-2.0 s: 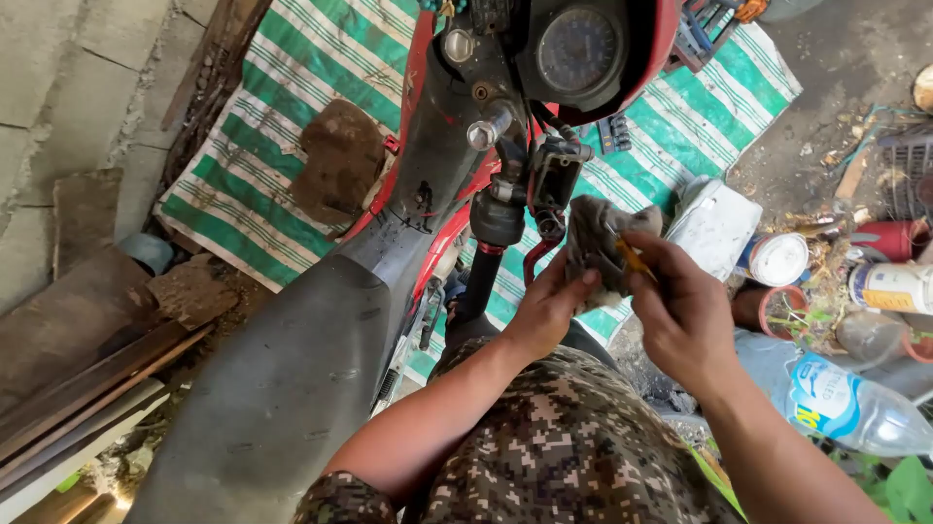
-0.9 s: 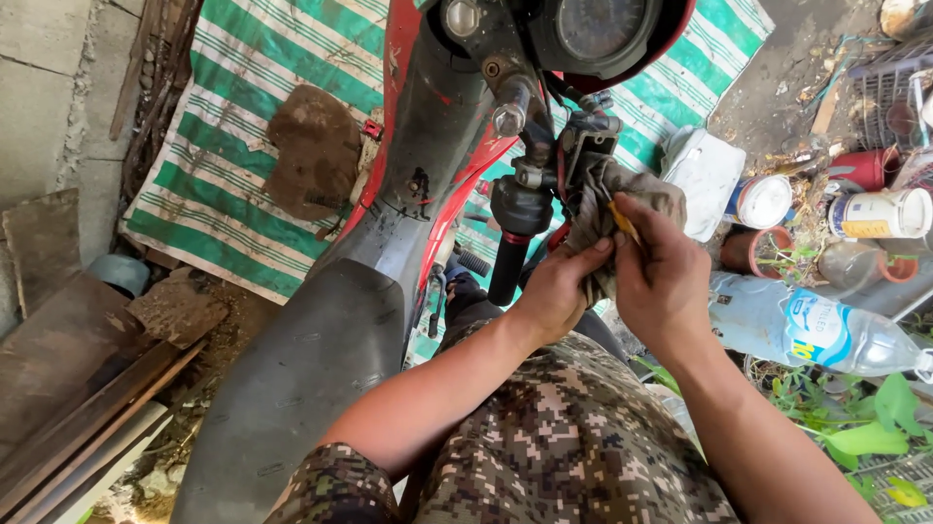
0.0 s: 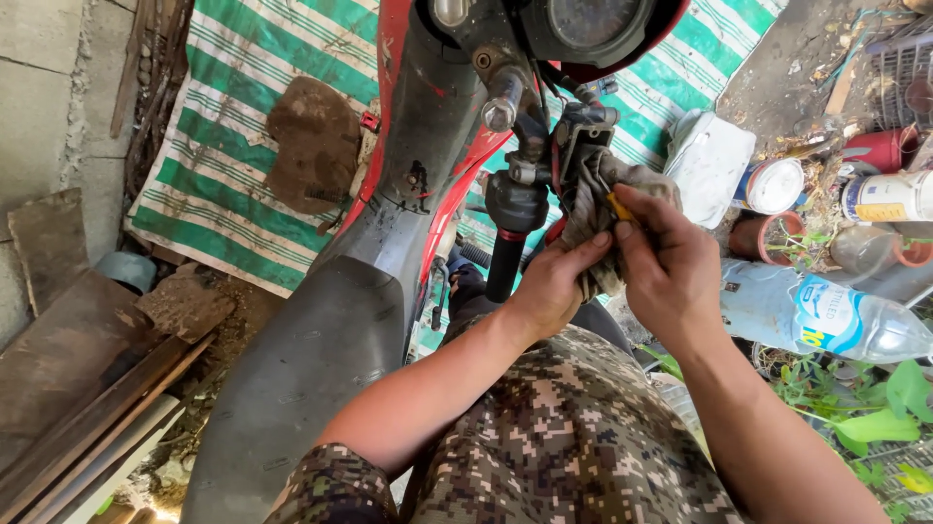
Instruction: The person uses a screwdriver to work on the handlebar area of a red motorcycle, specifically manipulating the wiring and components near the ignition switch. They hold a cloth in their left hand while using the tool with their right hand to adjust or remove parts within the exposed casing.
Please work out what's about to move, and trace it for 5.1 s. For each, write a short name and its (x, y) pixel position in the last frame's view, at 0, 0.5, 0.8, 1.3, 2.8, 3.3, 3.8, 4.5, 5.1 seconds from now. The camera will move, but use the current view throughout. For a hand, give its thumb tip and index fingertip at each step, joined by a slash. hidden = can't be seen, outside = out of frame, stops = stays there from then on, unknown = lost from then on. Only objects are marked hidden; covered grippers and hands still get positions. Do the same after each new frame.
dirty grey cloth rag: (612, 208) (612, 210) (607, 209) (611, 216) (610, 215) (631, 266) (575, 265) (563, 263) (560, 265)
yellow-handled hook pick screwdriver: (615, 205) (614, 203) (611, 204) (633, 215) (636, 202) (677, 268) (691, 279) (601, 184) (617, 193)
left hand: (605, 227)/(619, 213) (602, 232)/(617, 209) (602, 229)/(615, 207) (621, 240)/(631, 244) (610, 235)/(621, 230) (626, 291)/(637, 286) (579, 298)/(560, 285) (567, 288)/(538, 289) (566, 293)/(539, 288)
right hand: (632, 225)/(618, 189) (624, 219)/(614, 187) (621, 220)/(609, 186) (645, 239)/(633, 206) (652, 217)/(632, 197) (696, 288)/(682, 258) (701, 302)/(684, 266) (619, 239)/(612, 186) (631, 219)/(617, 183)

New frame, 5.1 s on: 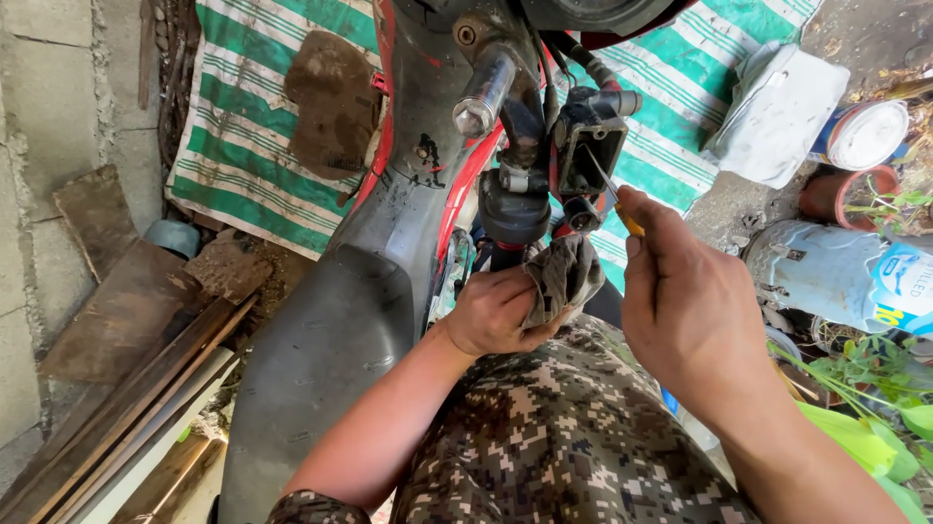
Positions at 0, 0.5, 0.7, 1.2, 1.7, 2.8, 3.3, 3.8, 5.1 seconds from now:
dirty grey cloth rag: (561, 278) (568, 266) (593, 271) (603, 252) (585, 285) (609, 290) (685, 332) (742, 322) (636, 299)
yellow-handled hook pick screwdriver: (622, 210) (632, 197) (638, 196) (642, 199) (669, 235) (782, 350) (790, 378) (794, 391) (769, 292)
small black round part: hidden hidden hidden hidden hidden (716, 287) (710, 307) (703, 328) hidden
left hand: (566, 311)/(537, 303) (559, 282)/(546, 276) (558, 291)/(571, 286) (567, 270)/(569, 276) (568, 309)/(556, 307) (654, 329)/(595, 285) (738, 388)/(710, 292) (755, 377)/(760, 300) (622, 316)/(644, 270)
right hand: (636, 246)/(625, 195) (652, 225)/(633, 187) (661, 220)/(635, 185) (677, 219)/(636, 197) (704, 248)/(669, 225) (816, 365)/(767, 329) (824, 407)/(778, 360) (817, 420)/(781, 374) (788, 324)/(755, 293)

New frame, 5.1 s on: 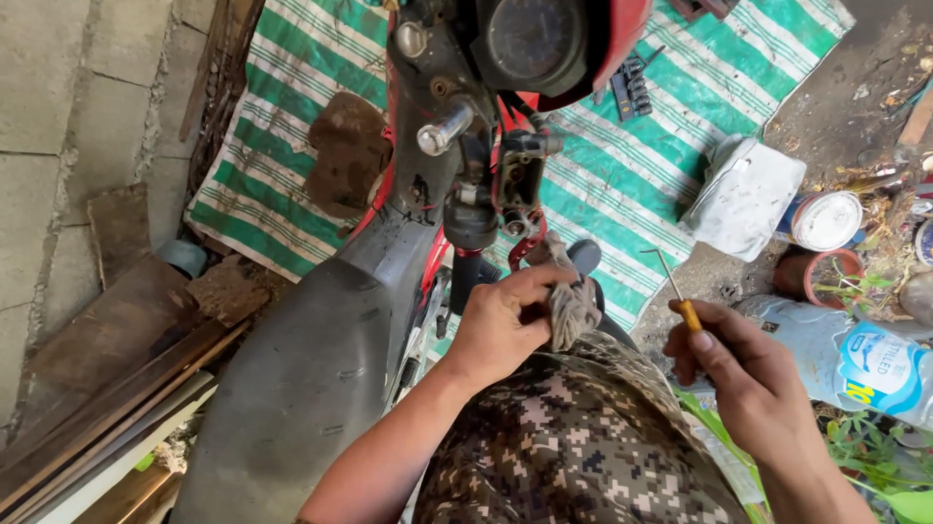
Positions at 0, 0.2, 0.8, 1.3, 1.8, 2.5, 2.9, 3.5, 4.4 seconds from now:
dirty grey cloth rag: (569, 301) (547, 309) (535, 279) stops
yellow-handled hook pick screwdriver: (685, 309) (642, 318) (562, 214) (555, 202) (548, 204) (558, 213) (551, 222) stops
left hand: (559, 318)/(574, 274) (529, 327)/(560, 294) (510, 300)/(527, 295) (512, 308)/(526, 300) (511, 307)/(525, 299) (515, 312)/(526, 302) stops
right hand: (699, 336)/(675, 310) (650, 345)/(639, 322) (590, 232)/(568, 210) (612, 230)/(565, 196) (607, 229)/(557, 199) (577, 241)/(566, 202) (558, 257)/(563, 214) (544, 261)/(552, 221) (553, 255)/(555, 214)

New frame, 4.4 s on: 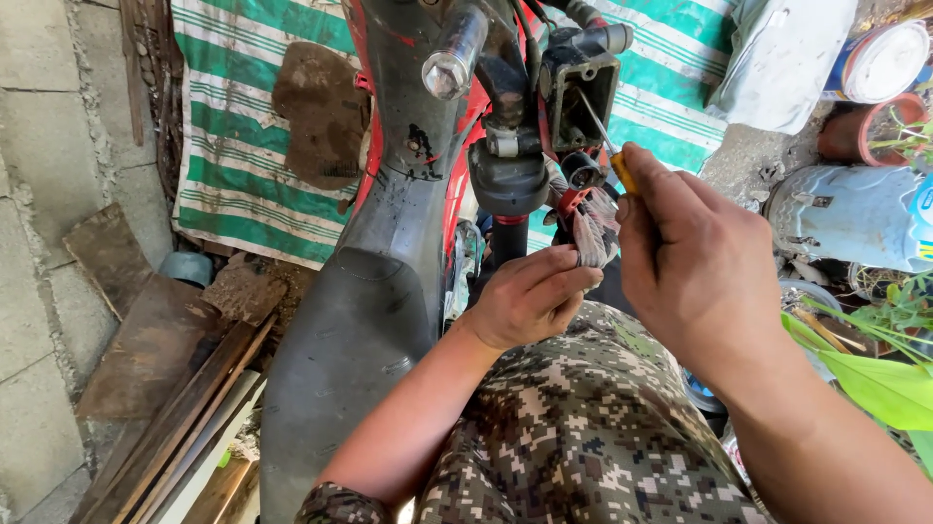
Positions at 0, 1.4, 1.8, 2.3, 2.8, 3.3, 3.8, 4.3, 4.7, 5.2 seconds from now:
yellow-handled hook pick screwdriver: (620, 166) (621, 131) (618, 129) (622, 130) (620, 129) (625, 130) (633, 139) (631, 152) stops
right hand: (634, 205)/(626, 147) (689, 167)/(638, 124) (670, 160)/(636, 123) (691, 174)/(642, 120) (675, 162)/(634, 118) (682, 169)/(645, 120) (663, 172)/(646, 124) (650, 187)/(642, 133) (638, 196)/(633, 137) (645, 190)/(636, 140)

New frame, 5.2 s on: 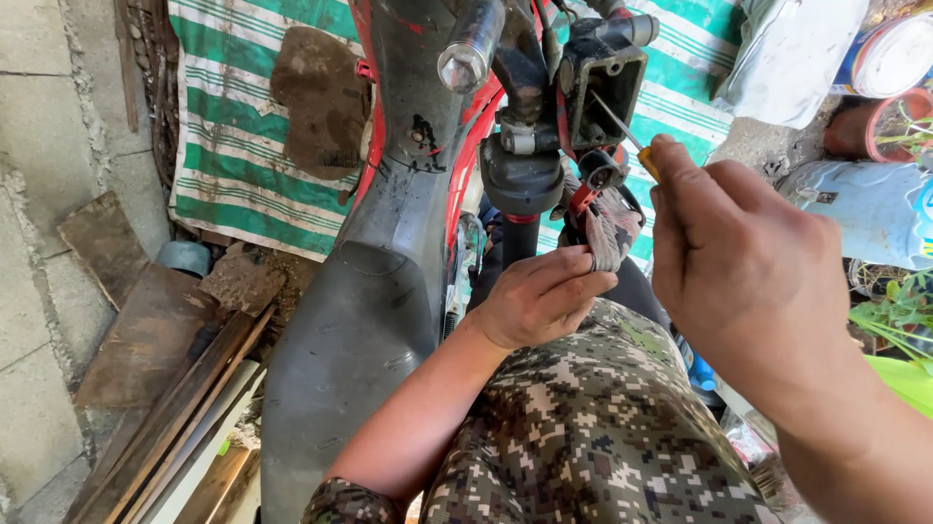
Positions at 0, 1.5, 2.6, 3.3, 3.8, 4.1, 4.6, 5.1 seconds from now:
dirty grey cloth rag: (609, 233) (611, 232) (629, 237) (702, 248) (581, 262) (526, 269) (564, 250) (724, 226)
yellow-handled hook pick screwdriver: (644, 157) (657, 154) (753, 251) (665, 335) (516, 321) (443, 318) (426, 330) (570, 331)
left hand: (597, 286)/(611, 278) (599, 286)/(612, 278) (595, 276)/(607, 252) (668, 270)/(700, 248) (516, 281)/(520, 267) (439, 290)/(434, 273) (426, 309)/(425, 291) (585, 295)/(603, 274)
right hand: (664, 193)/(656, 140) (671, 194)/(666, 142) (752, 291)/(743, 254) (687, 346)/(693, 330) (645, 229)/(609, 195) (593, 190)/(584, 176) (716, 194)/(684, 183) (846, 260)/(825, 209)

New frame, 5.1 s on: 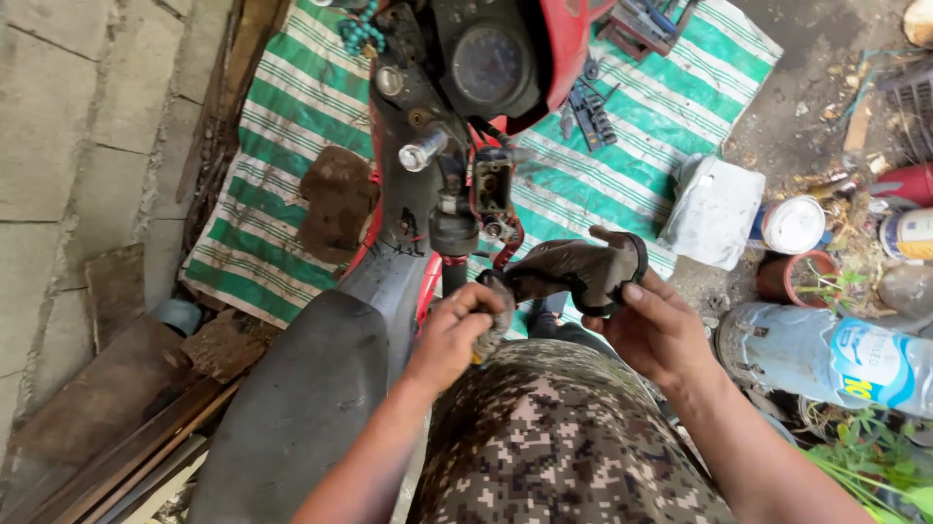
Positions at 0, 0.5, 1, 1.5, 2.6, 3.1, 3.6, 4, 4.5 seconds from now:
dirty grey cloth rag: (569, 272) (506, 294) (496, 279) (507, 267) (512, 254) (495, 275) (507, 270) (510, 264) (546, 288)
left hand: (489, 325)/(504, 312) (504, 311)/(522, 306) (483, 306)/(504, 293) (484, 290)/(507, 286) (482, 290)/(505, 289) (473, 299)/(496, 297) (481, 309)/(505, 298) (475, 314)/(500, 306) (479, 313)/(504, 308)
right hand: (623, 286)/(606, 254) (500, 251)/(494, 199) (519, 253)/(521, 227) (529, 249)/(522, 228) (557, 232)/(528, 217) (467, 231)/(477, 237) (559, 236)/(519, 204) (528, 233)/(516, 215) (602, 297)/(592, 290)

